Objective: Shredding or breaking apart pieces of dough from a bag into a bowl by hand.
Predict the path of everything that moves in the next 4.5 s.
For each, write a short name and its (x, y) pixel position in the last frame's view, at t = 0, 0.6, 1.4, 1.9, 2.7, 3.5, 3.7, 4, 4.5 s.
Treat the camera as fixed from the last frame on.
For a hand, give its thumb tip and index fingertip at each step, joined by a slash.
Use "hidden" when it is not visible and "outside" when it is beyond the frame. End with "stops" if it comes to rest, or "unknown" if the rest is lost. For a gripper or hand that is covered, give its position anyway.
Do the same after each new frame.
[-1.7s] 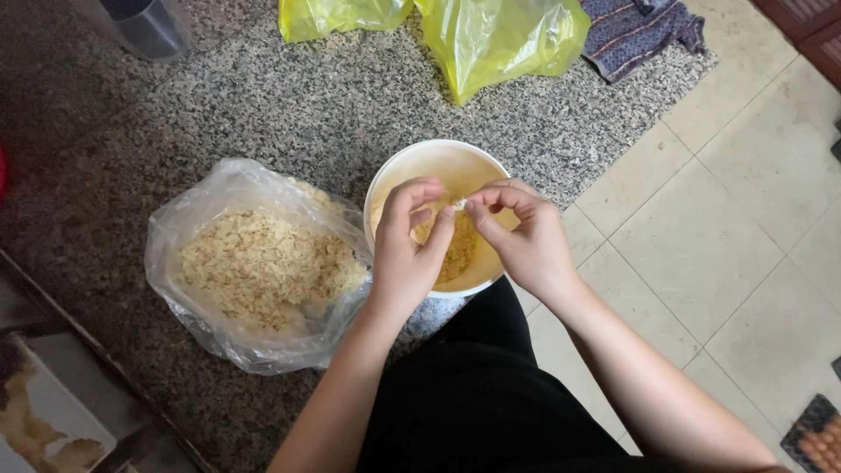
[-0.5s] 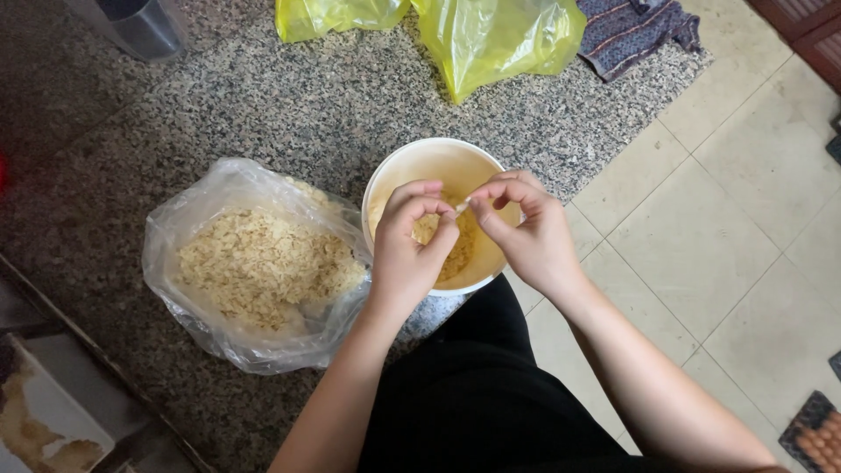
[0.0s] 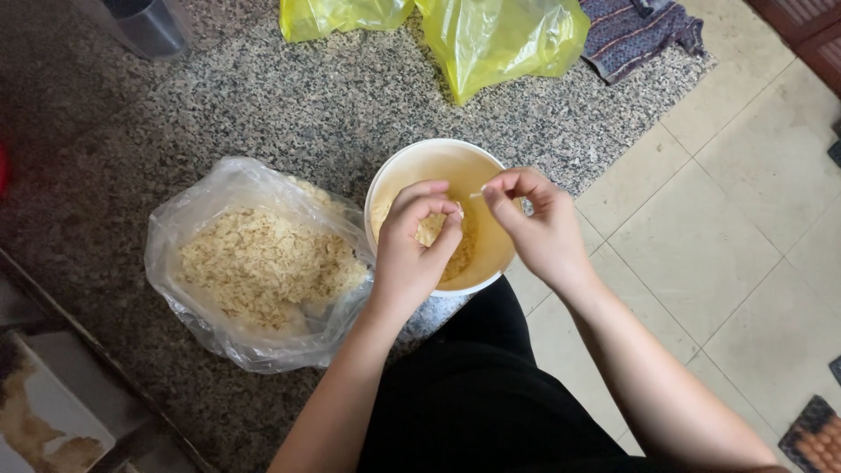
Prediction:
left hand: (455, 217)/(455, 214) (454, 208)/(456, 207) (457, 216)/(452, 214) (454, 222)/(450, 220) (484, 231)/(489, 201) (485, 235)/(485, 197) (472, 250)/(461, 205) (413, 262)/(415, 249) (347, 308)/(325, 279)
right hand: (491, 194)/(486, 193) (468, 209)/(471, 205) (466, 211)/(466, 212) (492, 209)/(495, 214) (485, 230)/(486, 228) (485, 243)/(493, 242) (476, 247)/(484, 243) (486, 229)/(490, 225) (462, 214)/(464, 207)

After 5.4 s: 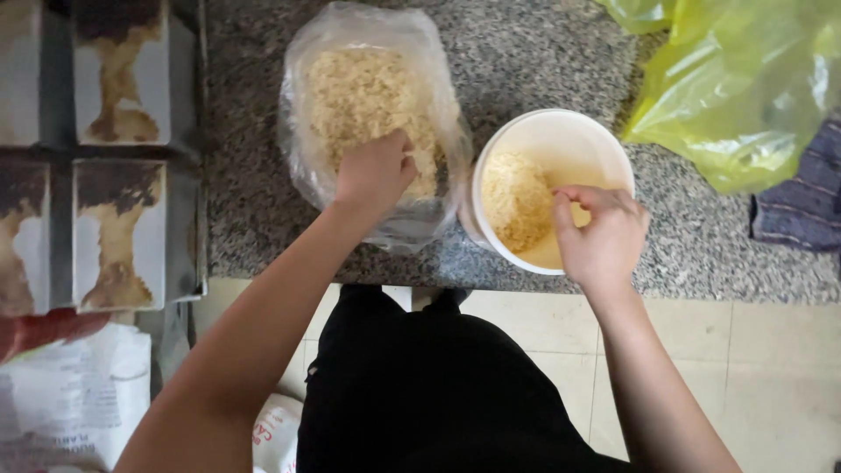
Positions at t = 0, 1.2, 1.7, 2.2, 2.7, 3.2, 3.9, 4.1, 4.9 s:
clump of stringy pale dough: hidden (375, 151) (383, 163) (483, 168) (564, 221) (563, 221) (564, 240) stops
left hand: (412, 160)/(407, 153) (402, 142)/(388, 140) (383, 156)/(376, 127) (476, 148)/(488, 138) (580, 219)/(582, 202) (580, 222)/(576, 198) (582, 226)/(581, 221) (580, 224)/(578, 221) (574, 236)/(579, 228)
right hand: (563, 198)/(562, 198) (573, 205)/(572, 206) (582, 208)/(580, 208) (580, 217)/(579, 215) (593, 230)/(590, 224) (624, 228)/(620, 222) (599, 234)/(600, 229) (590, 234)/(595, 231) (624, 229)/(617, 232)

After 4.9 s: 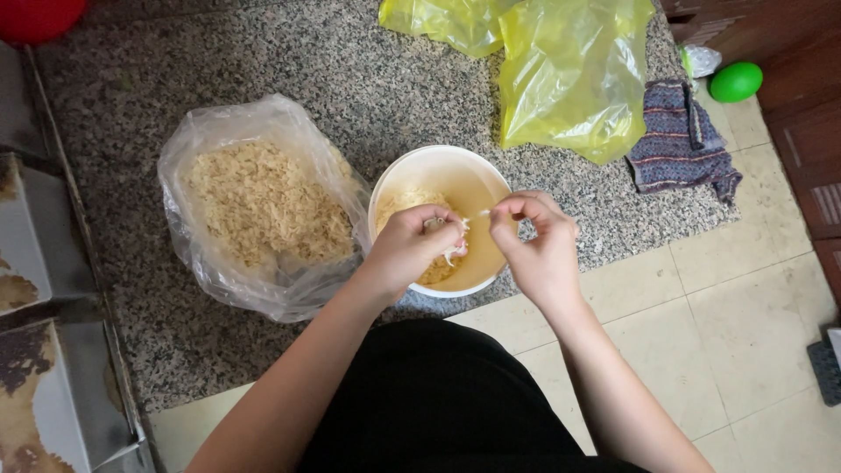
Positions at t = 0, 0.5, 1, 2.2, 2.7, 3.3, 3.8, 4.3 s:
left hand: (459, 233)/(463, 224) (461, 214)/(463, 212) (458, 225)/(463, 204) (466, 222)/(466, 207) (465, 224)/(463, 221) (466, 230)/(465, 223) (457, 214)/(461, 216) (448, 218)/(454, 197)
right hand: (496, 213)/(492, 217) (489, 209)/(482, 207) (471, 224)/(474, 223) (488, 215)/(484, 216) (491, 210)/(489, 211) (488, 211)/(486, 211) (465, 224)/(470, 211) (479, 229)/(476, 222)

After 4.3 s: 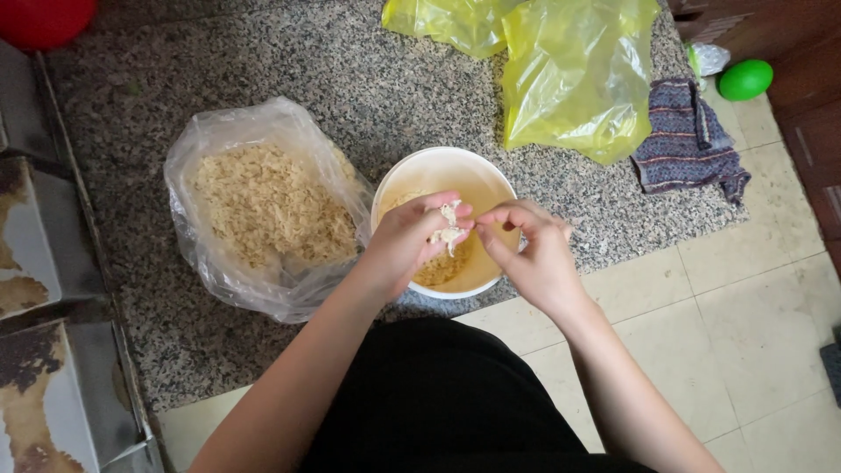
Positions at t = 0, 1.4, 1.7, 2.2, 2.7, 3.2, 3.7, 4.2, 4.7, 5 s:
clump of stringy pale dough: (448, 227) (453, 235) (452, 235) (451, 237) (447, 235) (452, 236) (453, 241) (460, 235) (467, 229) (466, 227)
left hand: (450, 218)/(458, 197) (462, 230)/(462, 212) (462, 224)/(464, 209) (463, 220)/(466, 212) (448, 221)/(454, 215) (460, 216)/(463, 215) (464, 224)/(465, 224) stops
right hand: (482, 229)/(479, 222) (502, 213)/(500, 212) (515, 209)/(519, 197) (489, 220)/(486, 217) (511, 200)/(509, 200) (474, 229)/(475, 222) (475, 224)/(475, 218) (503, 208)/(496, 205) (484, 221)/(481, 219) (486, 220)/(482, 216)

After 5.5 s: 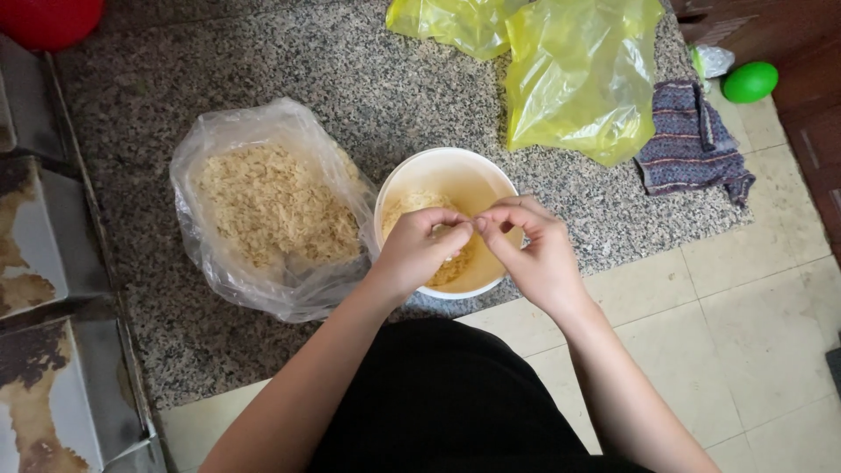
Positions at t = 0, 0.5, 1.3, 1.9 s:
right hand: (481, 223)/(476, 220) (493, 220)/(486, 217) (512, 205)/(502, 201) (485, 221)/(481, 218)

